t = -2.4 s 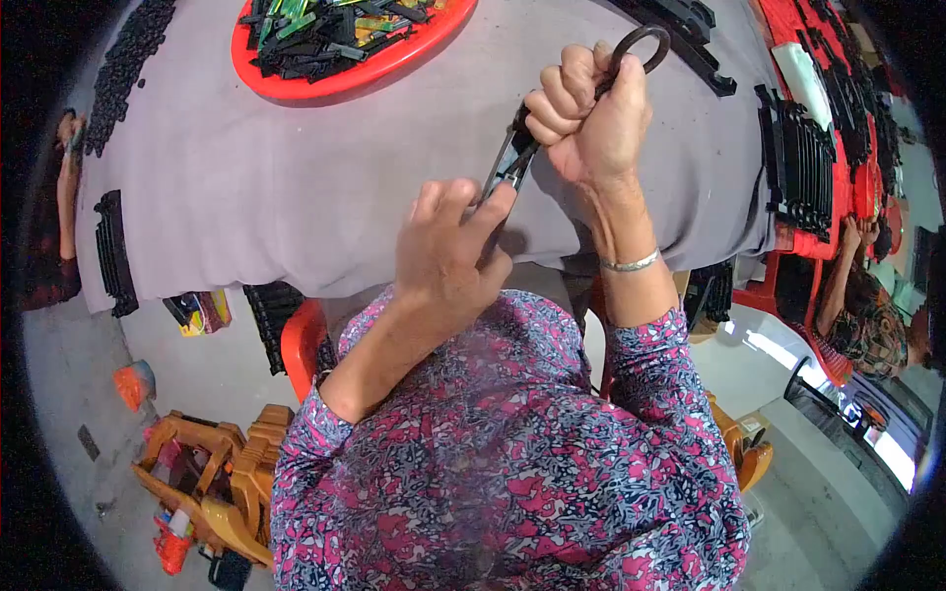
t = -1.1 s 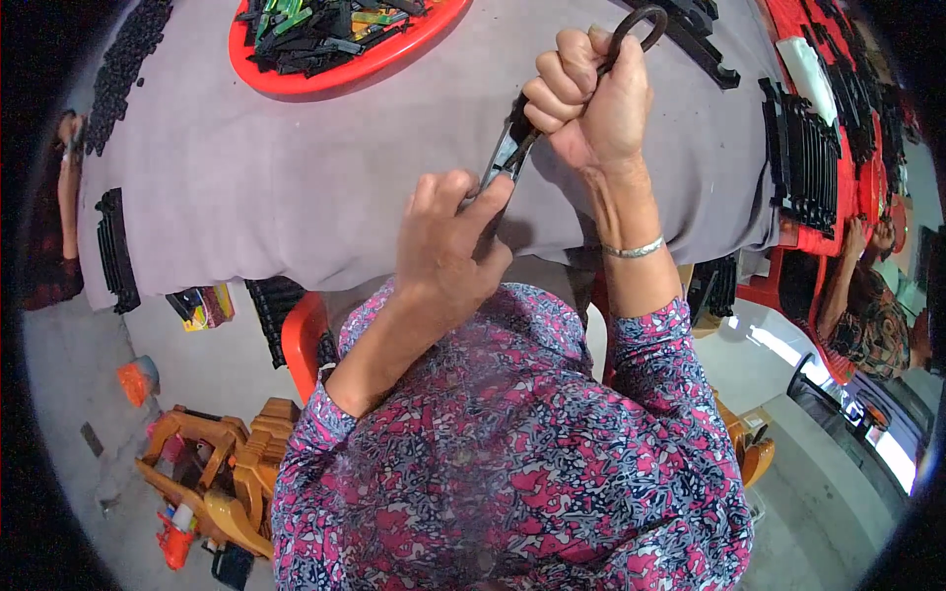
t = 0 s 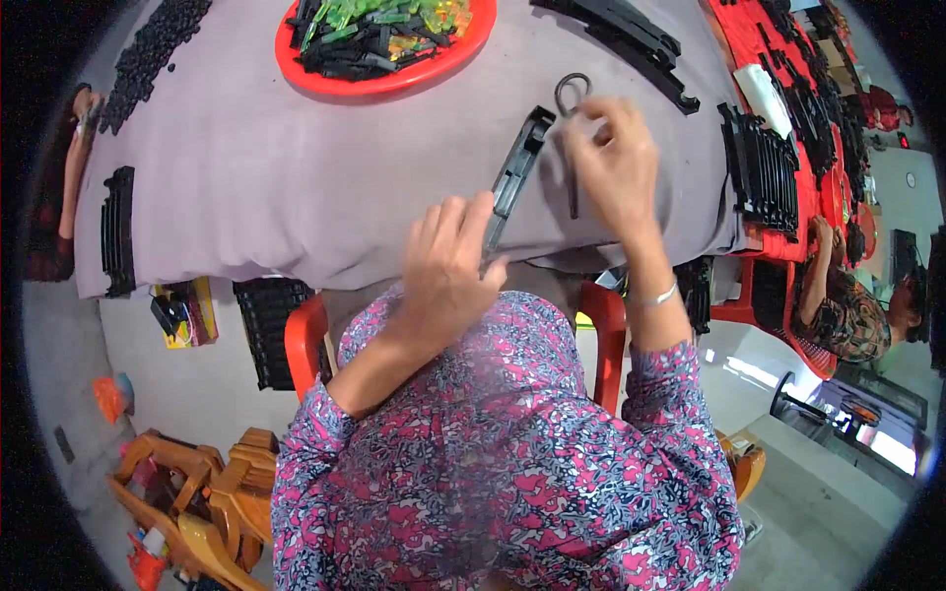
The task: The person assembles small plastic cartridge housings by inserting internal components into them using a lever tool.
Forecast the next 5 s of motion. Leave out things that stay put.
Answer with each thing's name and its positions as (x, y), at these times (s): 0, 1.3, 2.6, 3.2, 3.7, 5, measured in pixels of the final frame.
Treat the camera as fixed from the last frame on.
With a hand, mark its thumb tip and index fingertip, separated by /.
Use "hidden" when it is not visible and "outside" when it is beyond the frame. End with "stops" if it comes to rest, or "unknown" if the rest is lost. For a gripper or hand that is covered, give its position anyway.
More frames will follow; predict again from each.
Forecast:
long black plastic cartridge housing: (507, 188) (508, 188) (496, 192) (209, 184) (182, 184) (175, 193)
left hand: (496, 261)/(489, 196) (481, 253)/(480, 206) (478, 252)/(469, 204) (233, 232)/(201, 218) (186, 232)/(156, 221) (406, 199)/(362, 122)
right hand: (571, 128)/(580, 111) (496, 215)/(508, 169) (493, 208)/(496, 165) (493, 171)/(497, 164) (513, 146)/(516, 139) (530, 174)/(524, 145)

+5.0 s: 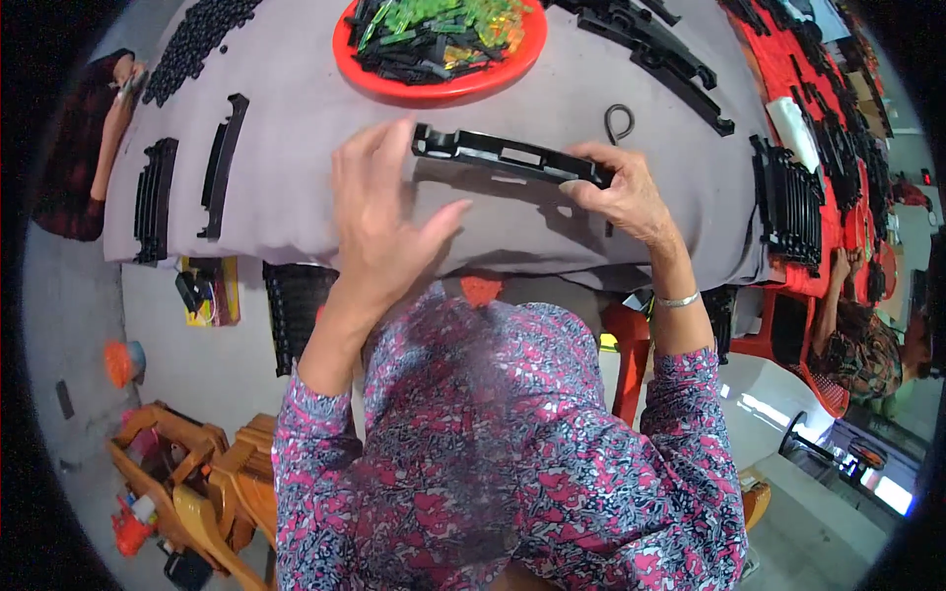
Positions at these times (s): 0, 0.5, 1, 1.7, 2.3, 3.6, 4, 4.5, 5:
long black plastic cartridge housing: (513, 157) (485, 186) (498, 190) (497, 191) (498, 192) (501, 190) (503, 192) (501, 191) (491, 190)
small translucent green insert: hidden hidden hidden hidden (541, 63) (509, 186) (513, 186) (502, 185) (491, 183)
left hand: (452, 199)/(420, 120) (453, 207)/(447, 167) (481, 205)/(478, 174) (485, 207)/(479, 174) (486, 208)/(480, 174) (493, 194)/(496, 171) (502, 189)/(509, 173) (499, 184)/(501, 170) (478, 213)/(483, 178)
right hand: (570, 188)/(566, 161) (543, 201)/(538, 171) (556, 178)/(558, 151) (505, 50)/(522, 32) (555, 67)/(560, 59) (530, 189)/(531, 185) (531, 188)/(531, 184) (530, 217)/(516, 191) (509, 216)/(502, 199)

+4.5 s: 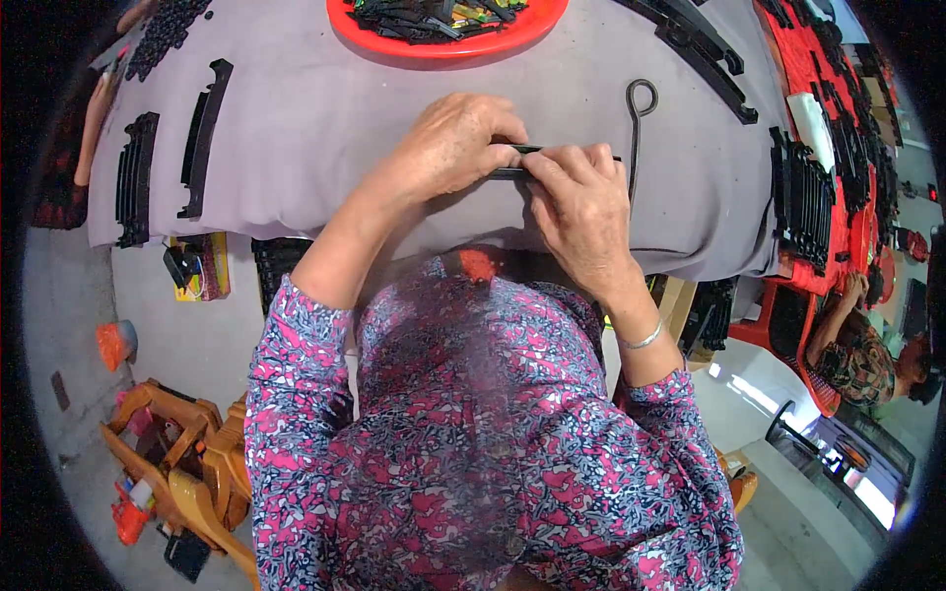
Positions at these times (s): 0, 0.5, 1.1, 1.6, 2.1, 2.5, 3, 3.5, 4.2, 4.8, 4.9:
small flat black insert: hidden hidden hidden hidden hidden hidden hidden (500, 112) (521, 186) (556, 154) (543, 153)
left hand: (509, 154)/(512, 138) (485, 185)/(493, 146) (471, 188)/(471, 142) (394, 151)/(405, 117) (386, 139)/(382, 104) (402, 143)/(397, 119) (409, 139)/(403, 117) (470, 121)/(469, 96) (497, 191)/(501, 177) (484, 185)/(478, 134) (485, 182)/(486, 133)
right hand: (542, 191)/(529, 163) (519, 190)/(513, 170) (567, 166)/(562, 153) (616, 157)/(616, 149) (624, 100)/(618, 94) (519, 15)/(526, 9) (508, 17)/(520, 10) (522, 122)/(525, 116) (538, 192)/(544, 193) (575, 168)/(571, 184) (570, 159)/(569, 177)

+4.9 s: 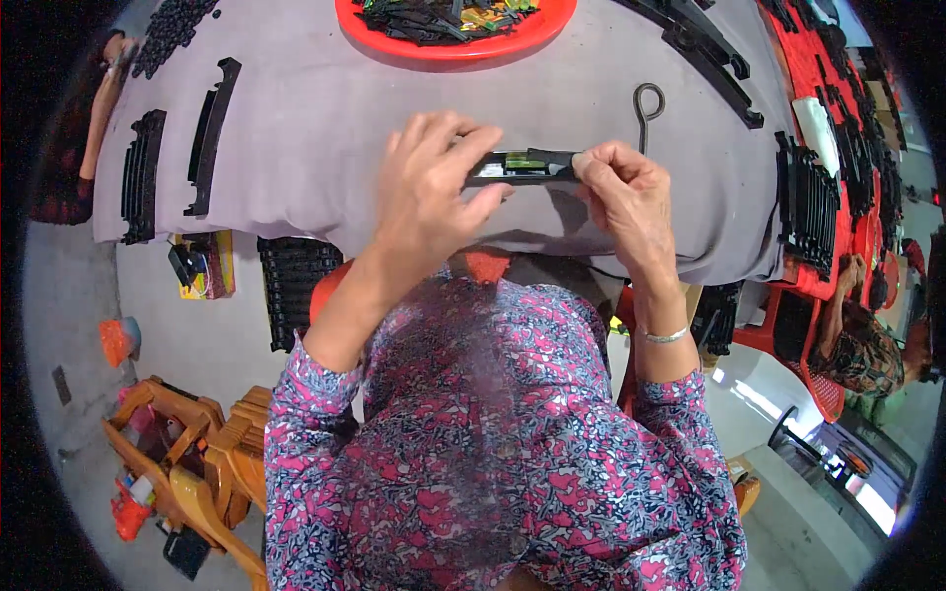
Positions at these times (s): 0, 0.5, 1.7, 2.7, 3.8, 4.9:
long black plastic cartridge housing: (520, 167) (513, 171) (531, 170) (523, 177) (526, 159) (544, 159)
small flat black insert: (551, 157) (531, 164) (556, 164) hidden hidden (577, 147)
left hand: (494, 184)/(495, 136) (507, 191)/(501, 156) (493, 199)/(515, 175) (493, 203)/(503, 185) (503, 186)/(510, 166) (505, 188)/(509, 168)
right hand: (578, 162)/(577, 181) (556, 158)/(567, 176) (561, 163)/(566, 167) (536, 197)/(529, 182) (521, 179)/(523, 165) (596, 152)/(600, 146)

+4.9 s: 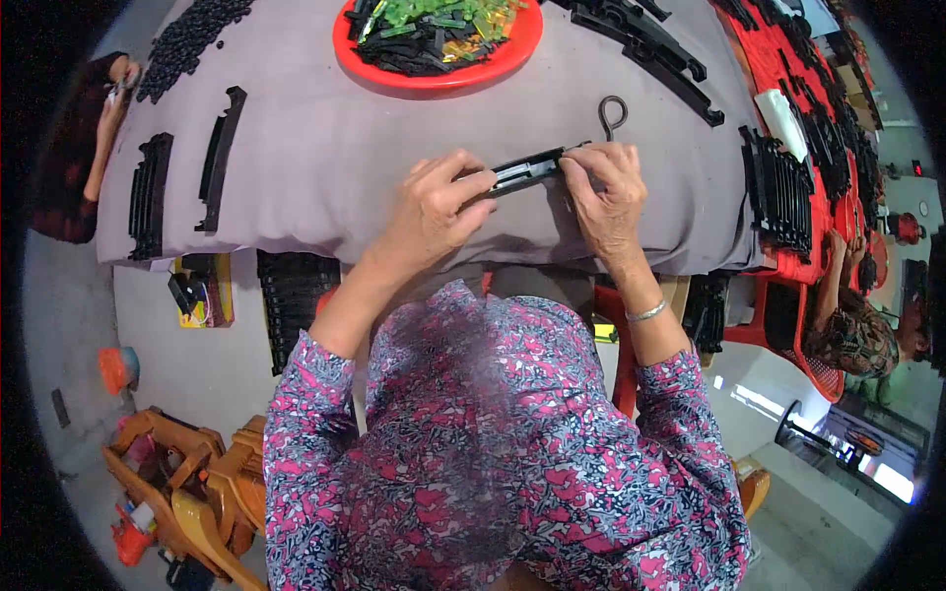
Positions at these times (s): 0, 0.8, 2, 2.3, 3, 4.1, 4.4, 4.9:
metal lever tool with loop handle: (609, 134) (609, 134) (611, 134) (606, 140) (586, 151) (607, 140) (606, 141) (593, 146)
long black plastic cartridge housing: (520, 173) (520, 187) (506, 191) stops
left hand: (487, 203)/(490, 184) (489, 211)/(508, 192) (498, 214)/(519, 184) (501, 214)/(522, 183) (503, 218)/(520, 189) (494, 204)/(514, 184) stops
right hand: (567, 164)/(570, 158) (616, 139)/(620, 137) (640, 75)/(610, 125) (617, 86)/(604, 142) (566, 115)/(576, 156) (627, 100)/(614, 144) (624, 99)/(611, 145) (605, 98)/(600, 144)

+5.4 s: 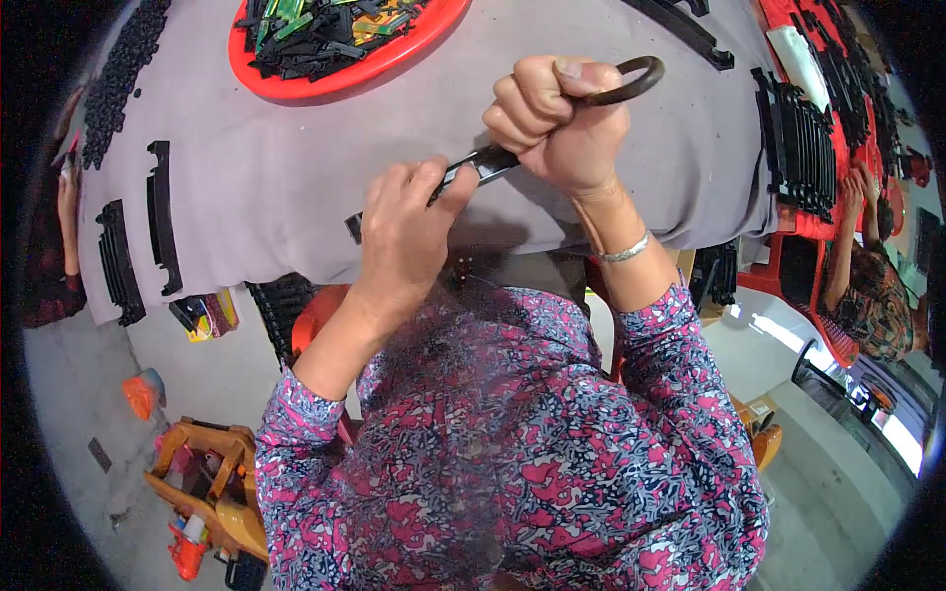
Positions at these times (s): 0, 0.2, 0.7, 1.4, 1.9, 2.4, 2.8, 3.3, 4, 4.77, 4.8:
metal lever tool with loop handle: (562, 111) (553, 121) (637, 85) (579, 145) (594, 137) (582, 198) (537, 223) (600, 91) (554, 74) (543, 77) (543, 78)
long black plastic cartridge housing: (454, 179) (455, 174) (459, 167) (449, 178) (457, 175) (461, 164) (455, 160) (466, 167) stops
left hand: (446, 200)/(468, 171) (446, 196)/(469, 166) (441, 193)/(460, 162) (422, 209)/(412, 173) (420, 206)/(413, 165) (415, 156)/(395, 95) (476, 193)/(442, 124) (481, 216)/(459, 152) (475, 222)/(481, 170) stops
right hand: (566, 59)/(567, 119) (564, 62)/(554, 124) (660, 23)/(641, 92) (523, 135)/(531, 150) (549, 125)/(558, 120) (537, 197)/(564, 203) (524, 226)/(514, 243) (700, 37)/(615, 90) (598, 14)/(550, 84) (573, 18)/(531, 60) (573, 18)/(531, 53)

